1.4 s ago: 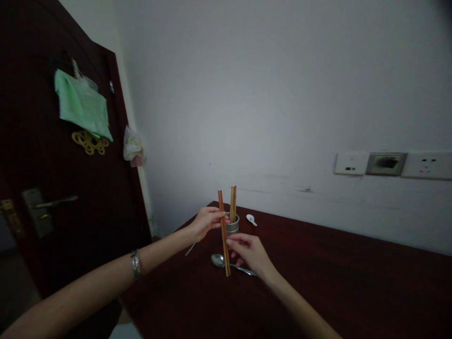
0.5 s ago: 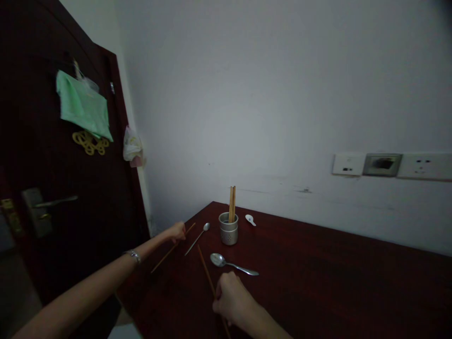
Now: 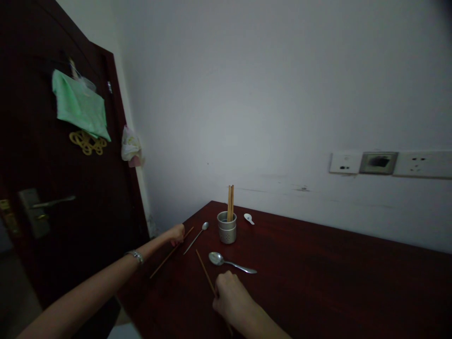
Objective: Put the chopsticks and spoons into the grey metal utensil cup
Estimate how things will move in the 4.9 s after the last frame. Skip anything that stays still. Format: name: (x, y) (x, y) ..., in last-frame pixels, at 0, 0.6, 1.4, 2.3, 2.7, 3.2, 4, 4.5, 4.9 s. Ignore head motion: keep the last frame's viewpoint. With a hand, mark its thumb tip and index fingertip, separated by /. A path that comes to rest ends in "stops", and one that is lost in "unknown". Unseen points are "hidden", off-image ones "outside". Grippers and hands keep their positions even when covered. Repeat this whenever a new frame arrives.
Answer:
wooden chopstick: (213, 291) (211, 264) stops
wooden chopstick: hidden hidden hidden (228, 178) (258, 202) (263, 220) (257, 249) (261, 256) (261, 259)
wooden chopstick: hidden hidden hidden (231, 178) (263, 202) (271, 219) (277, 234) (265, 224) (262, 222)
left hand: (185, 246)/(184, 239) (199, 211)/(199, 208) (231, 205)/(232, 203) (228, 169)/(225, 167) (259, 186)/(256, 184) (267, 205)/(265, 204) (257, 239)/(259, 242) (264, 245)/(266, 242) (266, 246)/(268, 245)
right hand: (222, 301)/(217, 294) (225, 283)/(222, 285) (257, 227)/(257, 235) (269, 216)/(265, 219) (263, 213)/(258, 208) (261, 216)/(262, 220) (275, 234)/(276, 237) (264, 224)/(266, 225) (260, 222)/(261, 222)

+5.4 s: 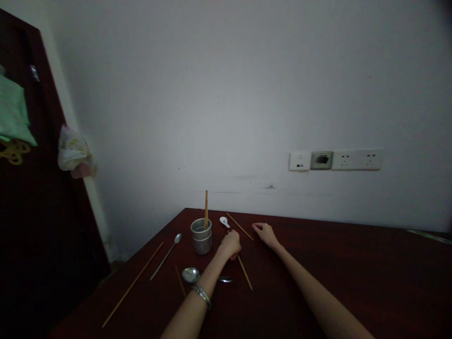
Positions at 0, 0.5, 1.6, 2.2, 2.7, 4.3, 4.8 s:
wooden chopstick: (206, 211) (206, 211) (206, 211) (207, 209) (190, 193) (182, 218) (180, 225)
wooden chopstick: (207, 211) (207, 211) (207, 211) (208, 209) (192, 193) (216, 222) (207, 222)
left hand: (237, 248)/(236, 240) (234, 245)/(231, 237) (212, 209)/(203, 201) (210, 213)/(209, 210) (196, 189)/(190, 185) (187, 220)/(186, 219) (185, 222)/(186, 224)
right hand: (254, 226)/(252, 225) (262, 228)/(258, 230) (262, 230)/(258, 233) (261, 231)/(257, 233) (259, 222)/(255, 224) (222, 223)/(220, 223) (217, 224)/(215, 225)

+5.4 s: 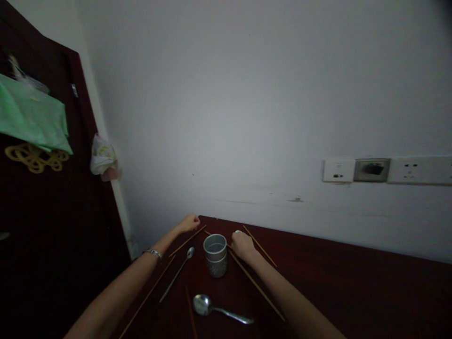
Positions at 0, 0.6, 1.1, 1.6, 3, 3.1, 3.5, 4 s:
grey metal utensil cup: (215, 255) (216, 256) (218, 223) (223, 221) stops
long thin metal spoon: (177, 273) (177, 273) (177, 273) hidden hidden (186, 272) (195, 269) (194, 269)
left hand: (201, 224)/(199, 229) (211, 244)/(209, 250) (210, 217)/(212, 219) (218, 214)/(219, 217) unknown
right hand: (236, 242)/(234, 241) (299, 262)/(297, 255) (310, 273)/(308, 264) stops

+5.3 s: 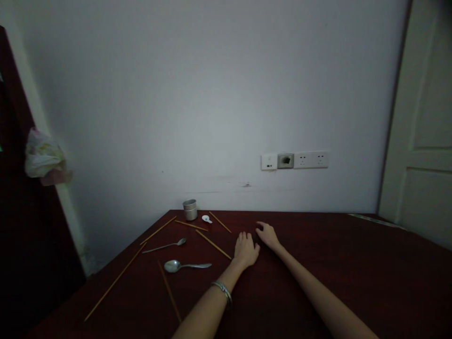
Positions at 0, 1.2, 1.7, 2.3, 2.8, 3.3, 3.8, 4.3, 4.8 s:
wooden chopstick: (117, 280) (117, 280) (117, 280) (117, 280) (117, 280) (117, 280) (123, 268) (123, 269) (154, 253)
left hand: (257, 244)/(250, 236) (256, 242)/(251, 236) (256, 243)/(252, 234) (255, 244)/(253, 235) (225, 223)/(229, 218) unknown
right hand: (259, 229)/(257, 223) (300, 257)/(301, 251) (301, 258)/(301, 251) (303, 260)/(302, 252) (247, 253)/(242, 249) (177, 295)/(178, 293) (169, 302)/(176, 295) (169, 299)/(174, 294) (173, 293)/(172, 289)

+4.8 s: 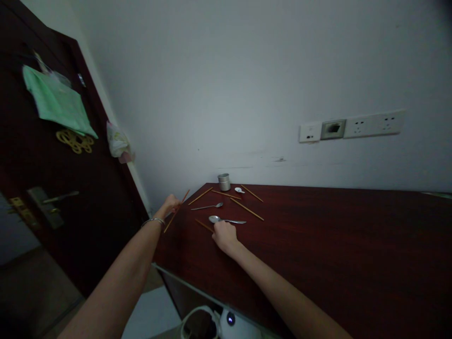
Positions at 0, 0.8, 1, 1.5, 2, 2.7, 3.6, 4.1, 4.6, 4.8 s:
wooden chopstick: (204, 203) (245, 182) (272, 198) (285, 214) (284, 218) (281, 228) (276, 239) (275, 239) (276, 243) (276, 243)
wooden chopstick: (213, 232) (270, 203) (283, 208) (286, 215) (285, 220) (282, 229) (277, 240) (278, 240) (278, 244) (278, 244)
right hand: (217, 233)/(216, 232) (269, 202)/(267, 206) (282, 206)/(280, 209) (284, 213)/(284, 216) (282, 218)/(283, 220) (280, 226)/(281, 228) (286, 226)/(291, 230) (288, 225)/(293, 228) (286, 211)/(287, 213) (284, 203)/(282, 205)

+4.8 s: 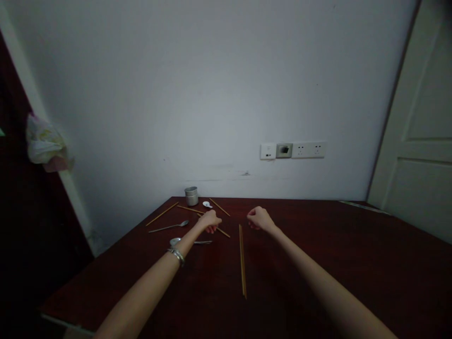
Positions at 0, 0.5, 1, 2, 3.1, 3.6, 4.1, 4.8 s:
wooden chopstick: (215, 227) (215, 227) (215, 223) (222, 217) (266, 224) (265, 226) (259, 232) (251, 255)
wooden chopstick: (220, 207) (220, 207) (220, 207) (242, 200) (266, 224) (266, 228) (261, 234) (255, 257)
left hand: (221, 224)/(218, 227) (212, 221)/(208, 226) (213, 219)/(209, 222) (218, 213)/(217, 218) (259, 209)/(262, 219) (261, 213)/(261, 219) (258, 213)/(254, 221) (252, 232)/(250, 237)
right hand: (249, 219)/(247, 221) (232, 212)/(231, 211) (221, 209)/(223, 207) (244, 203)/(244, 207) (265, 227)/(261, 227) (264, 233)/(262, 232) (258, 239)/(259, 240) (260, 243)/(262, 254)

